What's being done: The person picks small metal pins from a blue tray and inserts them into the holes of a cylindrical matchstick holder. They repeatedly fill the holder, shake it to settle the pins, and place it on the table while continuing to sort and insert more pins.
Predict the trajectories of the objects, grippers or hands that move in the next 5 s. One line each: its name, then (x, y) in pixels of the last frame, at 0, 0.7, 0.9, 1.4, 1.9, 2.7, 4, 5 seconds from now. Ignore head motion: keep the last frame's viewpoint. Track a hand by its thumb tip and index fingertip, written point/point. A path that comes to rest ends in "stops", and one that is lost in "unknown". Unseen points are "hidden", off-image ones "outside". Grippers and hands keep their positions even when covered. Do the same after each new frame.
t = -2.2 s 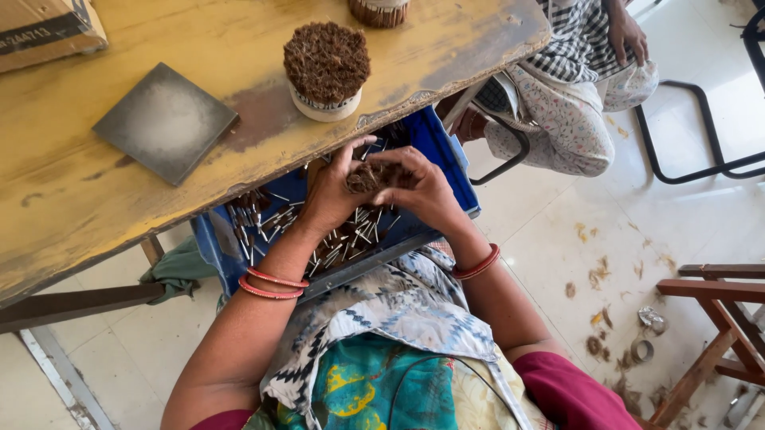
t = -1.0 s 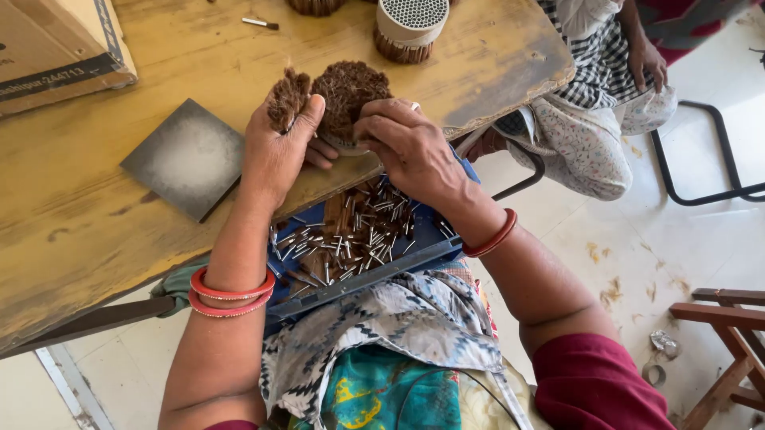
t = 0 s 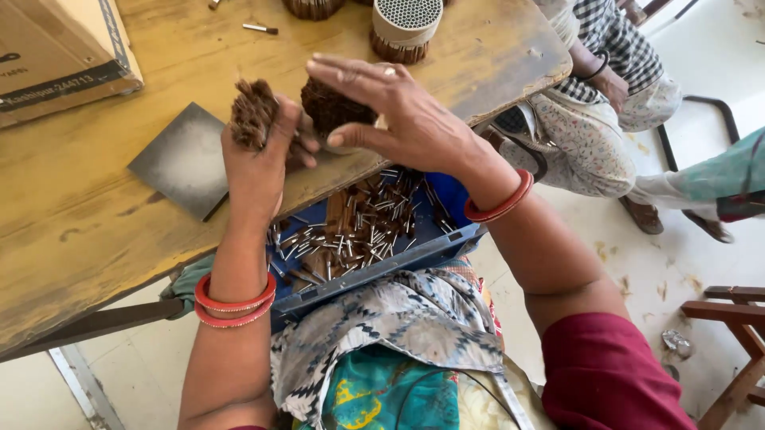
bunch of bristle-tipped metal pins: (253, 115) (428, 137) (456, 111) (404, 100) stops
left hand: (292, 112)/(294, 108) (406, 142)/(407, 115) (426, 103)/(422, 101) (406, 125)/(368, 45) (368, 172)/(307, 55) (365, 167)/(314, 57) (371, 164)/(246, 51) (351, 135)/(256, 61)
right hand: (331, 153)/(316, 67) (427, 119)/(422, 107) (459, 68)/(459, 59) (469, 62)/(468, 54) (356, 149)/(352, 135) (360, 159)/(344, 139) (348, 135)/(360, 6) (419, 126)/(413, 108)

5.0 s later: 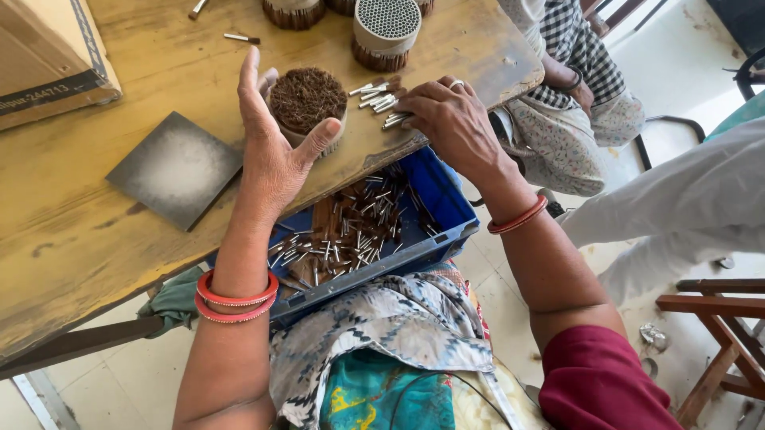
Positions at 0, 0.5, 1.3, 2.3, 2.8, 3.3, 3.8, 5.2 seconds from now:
cylindrical holder filled with brown bristle pins: (308, 110) (320, 113) (314, 118) (329, 122) (328, 125) (313, 103) (318, 128) (328, 130)
left hand: (340, 129)/(245, 58) (343, 140)/(309, 89) (306, 111)/(270, 66) (361, 167)/(321, 72) (371, 169)/(300, 58) (352, 143)/(240, 56) (365, 161)/(270, 59) (353, 178)/(321, 84)
right hand: (407, 122)/(401, 104) (380, 114)/(377, 105) (369, 129)/(361, 122) (361, 146)/(338, 138) (358, 141)/(344, 142) (329, 135)/(317, 32) (316, 171)/(295, 69) (360, 177)/(324, 114)

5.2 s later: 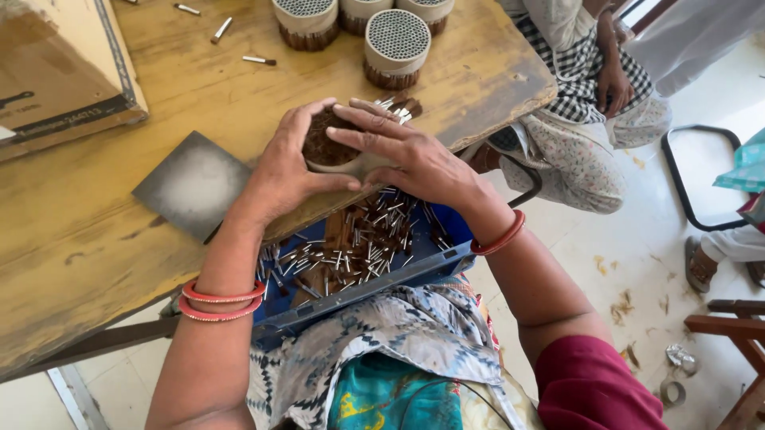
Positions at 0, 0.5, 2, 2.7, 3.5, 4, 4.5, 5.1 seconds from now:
cylindrical holder filled with brown bristle pins: (333, 143) (324, 146) (329, 152) (314, 148) (334, 151) (312, 138) (307, 154) (326, 145)
left hand: (358, 188)/(328, 98) (361, 188)/(300, 82) (333, 185)/(299, 116) (349, 186)/(305, 109) (363, 194)/(284, 83) (357, 179)/(243, 85) (361, 182)/(254, 92) (328, 176)/(298, 111)
right hand: (365, 188)/(329, 128) (363, 167)/(326, 127) (347, 191)/(326, 101) (352, 183)/(313, 140) (323, 173)/(328, 94) (328, 142)/(338, 30) (312, 215)/(301, 94) (342, 181)/(316, 93)

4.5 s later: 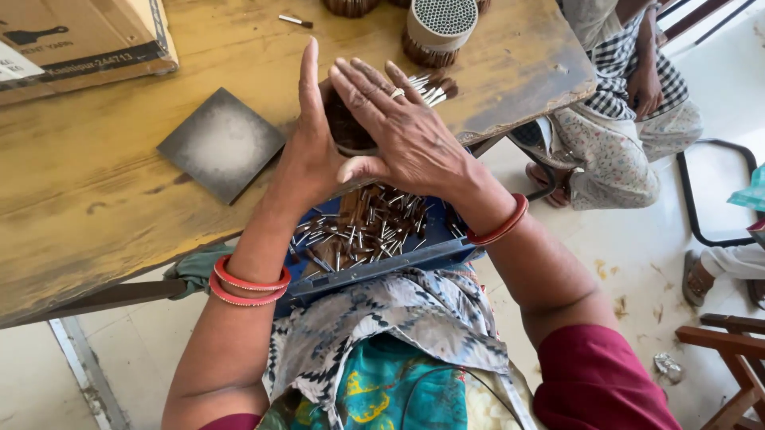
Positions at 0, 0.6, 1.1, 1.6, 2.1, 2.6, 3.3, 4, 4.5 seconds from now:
cylindrical holder filled with brown bristle pins: (345, 123) (363, 117) (357, 119) (341, 109) (345, 109) (335, 117) (343, 108) (335, 99) (351, 118)
left hand: (394, 158)/(298, 51) (361, 149)/(335, 78) (353, 160)/(330, 82) (324, 142)/(326, 64) (323, 148)/(301, 89) (305, 139)/(322, 61) (322, 151)/(324, 66) (329, 144)/(323, 65) (339, 166)/(337, 77)
right hand: (344, 187)/(345, 59) (375, 155)/(357, 60) (368, 164)/(359, 66) (355, 156)/(336, 62) (373, 138)/(357, 59) (351, 162)/(329, 64) (351, 156)/(335, 61) (354, 141)/(349, 61) (363, 157)/(351, 75)

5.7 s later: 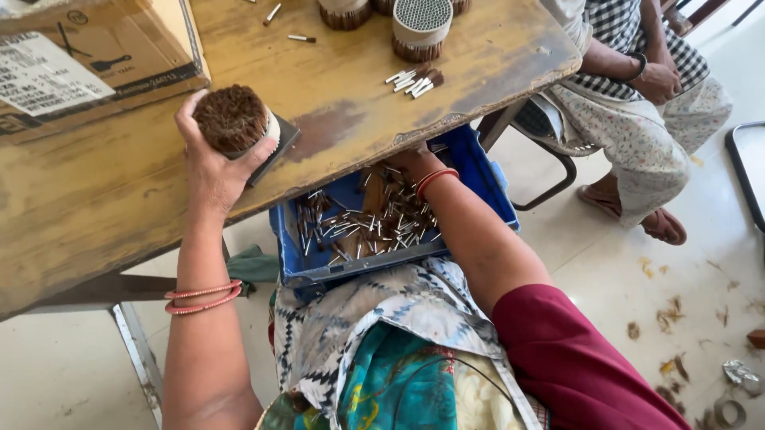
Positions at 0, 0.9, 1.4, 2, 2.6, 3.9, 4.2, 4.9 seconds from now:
cylindrical holder filled with brown bristle pins: (237, 124) (125, 91) (234, 124) (254, 132) (254, 132) (254, 132) (263, 129) (251, 112)
left hand: (273, 142)/(201, 99) (201, 124)/(120, 76) (270, 139)/(190, 98) (299, 177)/(214, 132) (462, 251)/(472, 201) (291, 163)/(199, 100) (297, 152)/(227, 96) (281, 134)/(221, 99)
right hand: (360, 156)/(361, 130) (370, 146)/(372, 130) (376, 144)/(378, 130) (379, 149)/(377, 126) (394, 139)/(391, 116) (379, 146)/(376, 125) stops

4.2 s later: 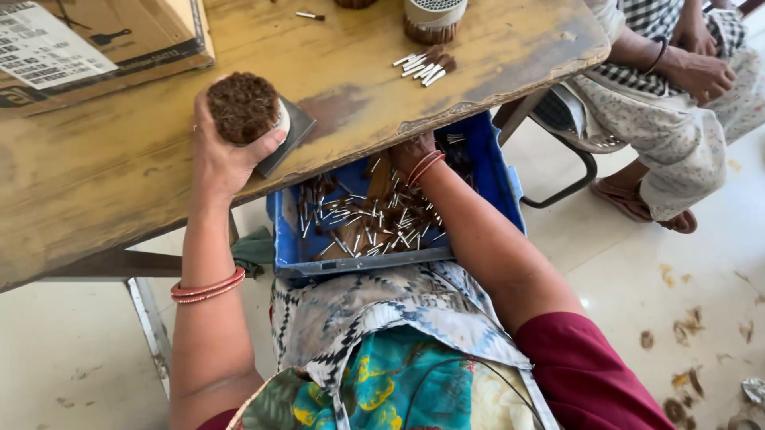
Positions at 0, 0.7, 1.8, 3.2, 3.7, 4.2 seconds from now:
cylindrical holder filled with brown bristle pins: (247, 111) (237, 94) (241, 106) (224, 76) (245, 86) (235, 78)
left hand: (282, 135)/(214, 77) (268, 117)/(209, 80) (272, 125)/(208, 89) (269, 113)/(188, 31) (277, 110)/(211, 63) (289, 106)/(210, 38)
right hand: (375, 136)/(373, 118) (376, 133)/(375, 115) (379, 128)/(379, 106) (388, 131)/(387, 114) stops

